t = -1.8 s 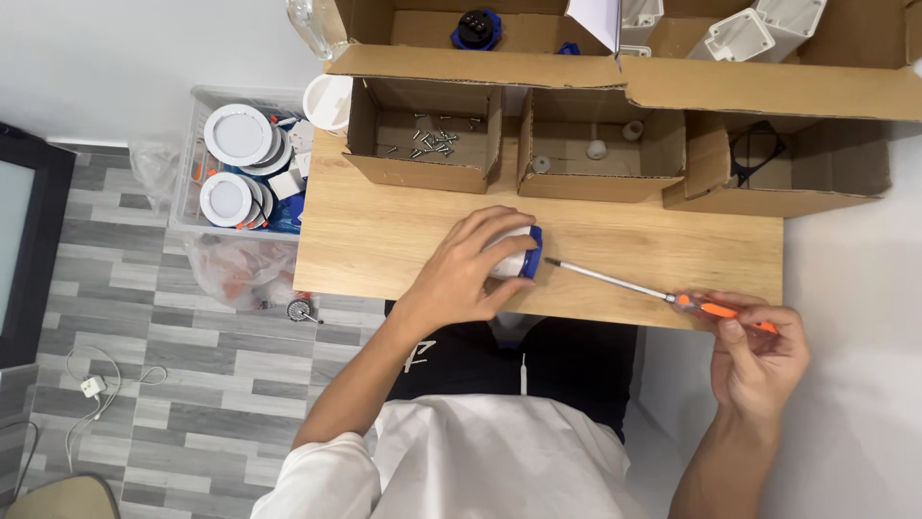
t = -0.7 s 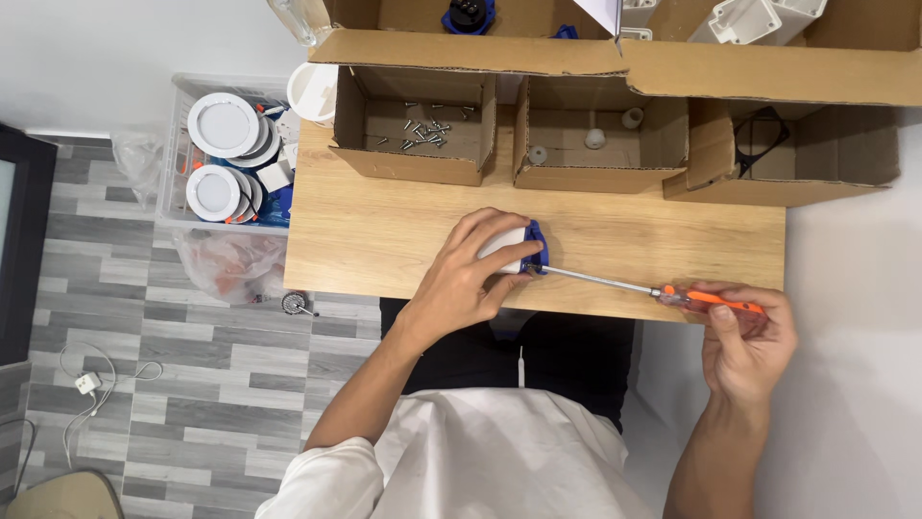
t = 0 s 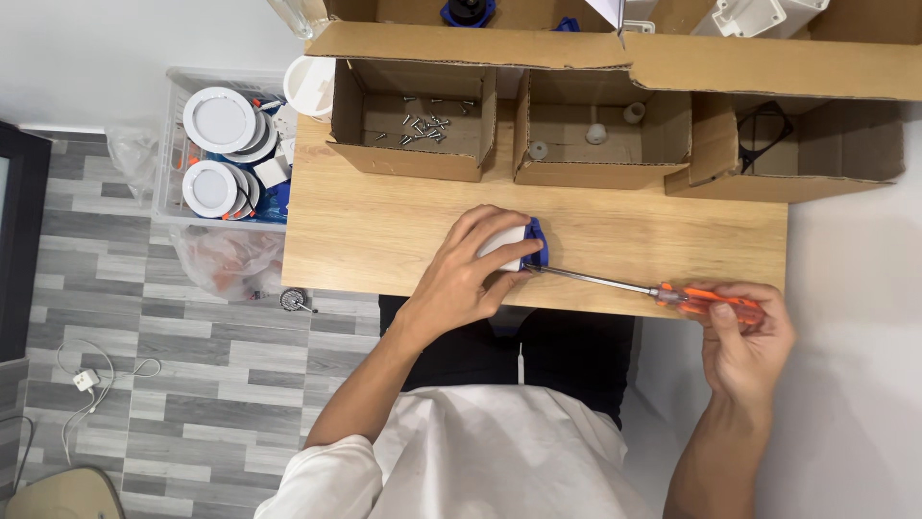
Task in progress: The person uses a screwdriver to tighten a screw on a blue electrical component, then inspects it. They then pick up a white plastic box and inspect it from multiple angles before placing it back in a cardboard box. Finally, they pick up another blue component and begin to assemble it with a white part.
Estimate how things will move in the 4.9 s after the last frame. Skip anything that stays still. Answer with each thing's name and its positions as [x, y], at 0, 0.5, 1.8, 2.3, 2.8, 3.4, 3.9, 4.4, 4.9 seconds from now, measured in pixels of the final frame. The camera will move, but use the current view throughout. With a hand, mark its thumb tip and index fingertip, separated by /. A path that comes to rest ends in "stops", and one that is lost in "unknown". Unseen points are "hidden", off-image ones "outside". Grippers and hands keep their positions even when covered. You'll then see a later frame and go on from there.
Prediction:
right hand: [718, 303]/[721, 296] [692, 297]/[687, 292] [688, 310]/[703, 299] [698, 300]/[698, 293] [711, 305]/[694, 283] [693, 316]/[709, 304] [691, 303]/[701, 292] [709, 286]/[692, 285] [694, 309]/[720, 291]

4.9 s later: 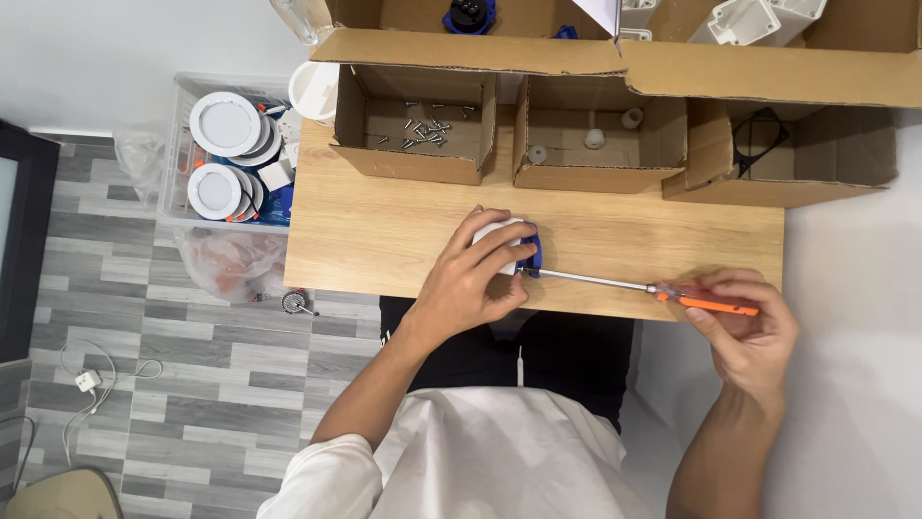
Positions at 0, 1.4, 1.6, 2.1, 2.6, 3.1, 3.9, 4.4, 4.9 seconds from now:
orange-handled screwdriver: [653, 288] [657, 298] [658, 307] [682, 302] [661, 261] [639, 248] [625, 238] stops
white plastic housing box: [496, 245] [495, 246] [494, 248] [493, 245] [489, 247] [489, 247] [498, 240] [481, 223] hidden
left hand: [516, 268]/[531, 252] [514, 270]/[517, 273] [514, 270]/[516, 276] [520, 268]/[520, 271] [441, 160]/[433, 155] [425, 116]/[400, 130] [497, 231]/[510, 212] [493, 214]/[495, 195] [532, 218]/[546, 207]
right hand: [691, 312]/[716, 294] [704, 328]/[723, 315] [706, 340]/[721, 341] [728, 340]/[750, 344] [699, 291]/[717, 289] [674, 278]/[685, 269] [513, 289]/[530, 204] [516, 263]/[530, 205] [521, 262]/[549, 209]

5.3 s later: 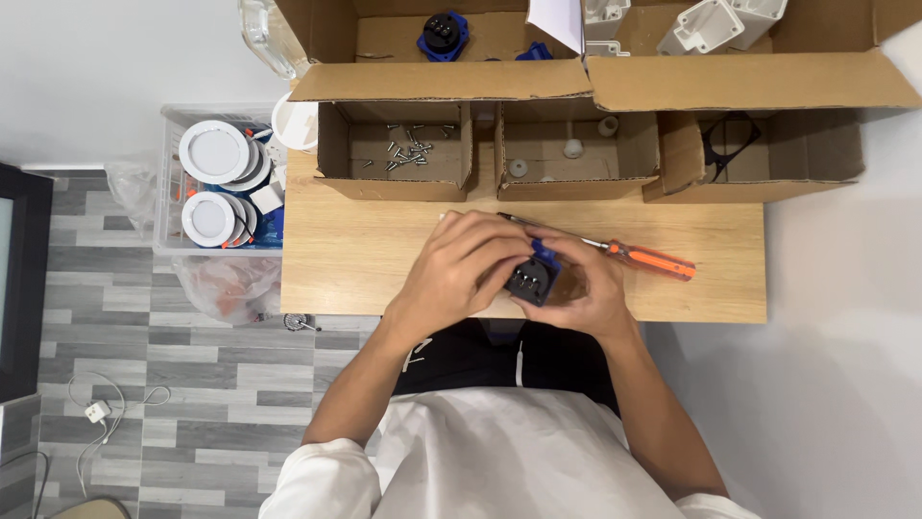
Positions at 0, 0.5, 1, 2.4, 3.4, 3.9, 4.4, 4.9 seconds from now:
orange-handled screwdriver: [605, 247] [605, 247] [605, 247] [605, 247] [605, 247] [605, 247] [602, 250] [615, 304]
blue socket with flip lid and black back: [533, 275] [539, 274] [535, 272] [527, 275] [553, 270] [518, 279] [477, 289] [473, 285]
black square rubber gasket: [524, 268] [528, 259] [695, 170] [777, 182] hidden hidden hidden hidden
left hand: [523, 256]/[534, 251] [522, 254]/[524, 249] [653, 150]/[654, 145] [743, 177]/[746, 194] [484, 296]/[476, 244] [512, 302]/[508, 245] [441, 266]/[482, 262] [483, 316]/[482, 239]
right hand: [504, 294]/[534, 239] [509, 290]/[547, 243] [515, 294]/[550, 238] [511, 297]/[545, 247] [524, 301]/[569, 234] [529, 318]/[564, 238] [597, 266]/[602, 246] [626, 325]/[619, 292]

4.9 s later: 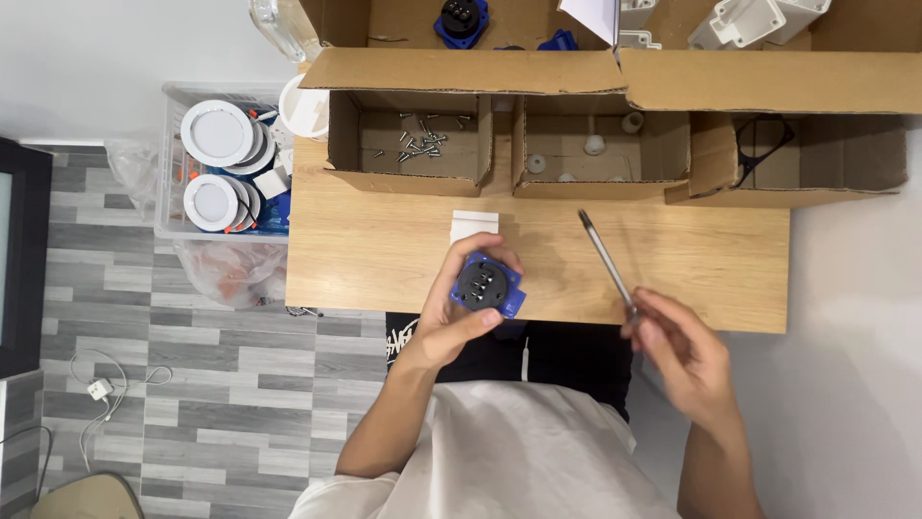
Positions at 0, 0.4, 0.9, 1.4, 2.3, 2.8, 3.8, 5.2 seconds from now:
orange-handled screwdriver: [631, 307] [585, 324] [578, 323] [577, 338] [578, 337] [570, 334] [560, 340] [555, 348]
blue socket with flip lid and black back: [487, 285] [479, 284] [481, 296] [484, 303] [465, 293] [475, 300] [471, 301] [473, 313]
left hand: [497, 319]/[498, 237] [500, 299]/[499, 264] [500, 307]/[504, 276] [500, 313]/[510, 290] [483, 305]/[486, 275] [488, 317]/[501, 284] [487, 314]/[494, 285] [488, 326]/[499, 300]
right hand: [643, 331]/[637, 296] [607, 347]/[594, 323] [615, 333]/[588, 325] [597, 361]/[580, 333] [598, 352]/[584, 336] [595, 345]/[579, 335] [583, 358]/[565, 337] [579, 364]/[560, 347]

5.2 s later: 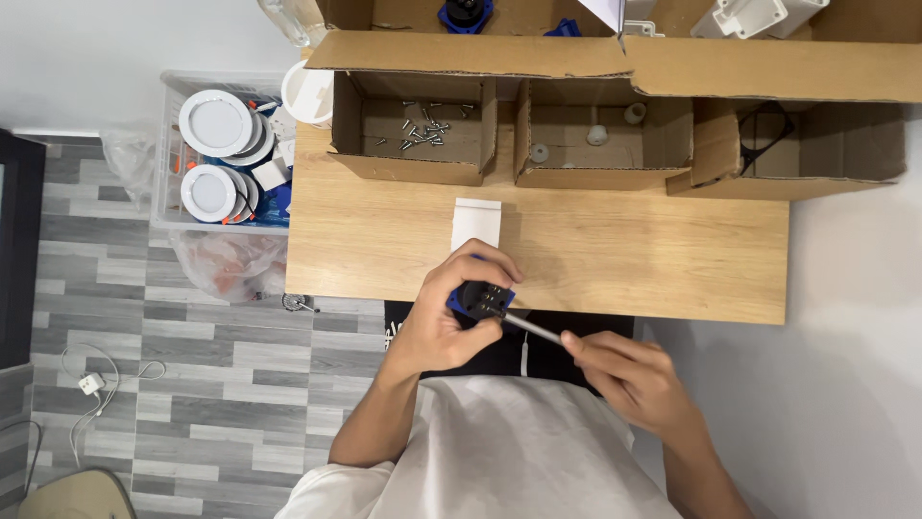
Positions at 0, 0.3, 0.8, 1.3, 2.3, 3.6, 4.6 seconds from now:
orange-handled screwdriver: [559, 339] [561, 346] [615, 277] [604, 235] [644, 219] stops
blue socket with flip lid and black back: [480, 300] [485, 303] [399, 237] [481, 196] [622, 15] outside outside
left hand: [495, 313]/[506, 287] [495, 318]/[514, 292] [425, 266]/[409, 211] [501, 241]/[494, 147] [604, 83]/outside outside outside
right hand: [583, 355]/[565, 337] [582, 366]/[564, 338] [625, 294]/[615, 273] [615, 241]/[597, 229] [593, 133]/outside outside [689, 33]/outside

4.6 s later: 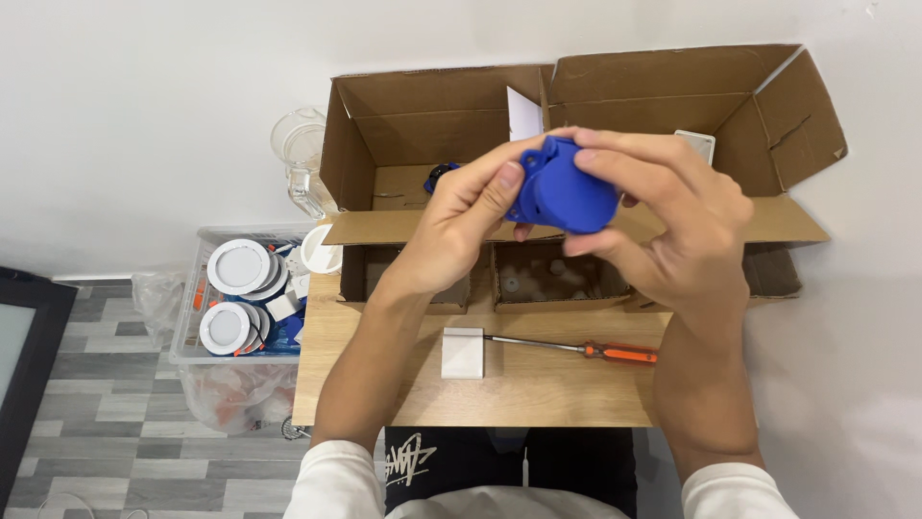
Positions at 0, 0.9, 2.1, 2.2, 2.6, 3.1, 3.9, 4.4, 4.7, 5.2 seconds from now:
blue socket with flip lid and black back: [565, 186] [561, 182] [563, 182] [564, 182] [564, 187] [555, 179] [548, 187] [544, 197] [538, 207] [548, 231]
left hand: [517, 168]/[562, 140] [523, 174]/[571, 122] [525, 189]/[568, 127] [527, 189]/[570, 128] [527, 194]/[573, 130] [533, 202]/[556, 121] [552, 234]/[543, 129] [510, 211]/[563, 128] [501, 193]/[564, 145] [506, 188]/[581, 217]
right hand: [567, 243]/[588, 159] [528, 236]/[579, 152] [532, 222]/[578, 154] [534, 223]/[579, 154] [540, 227]/[579, 161] [547, 218]/[586, 153] [558, 223]/[591, 140] [540, 221]/[562, 171] [530, 253]/[551, 179] [650, 196]/[607, 183]

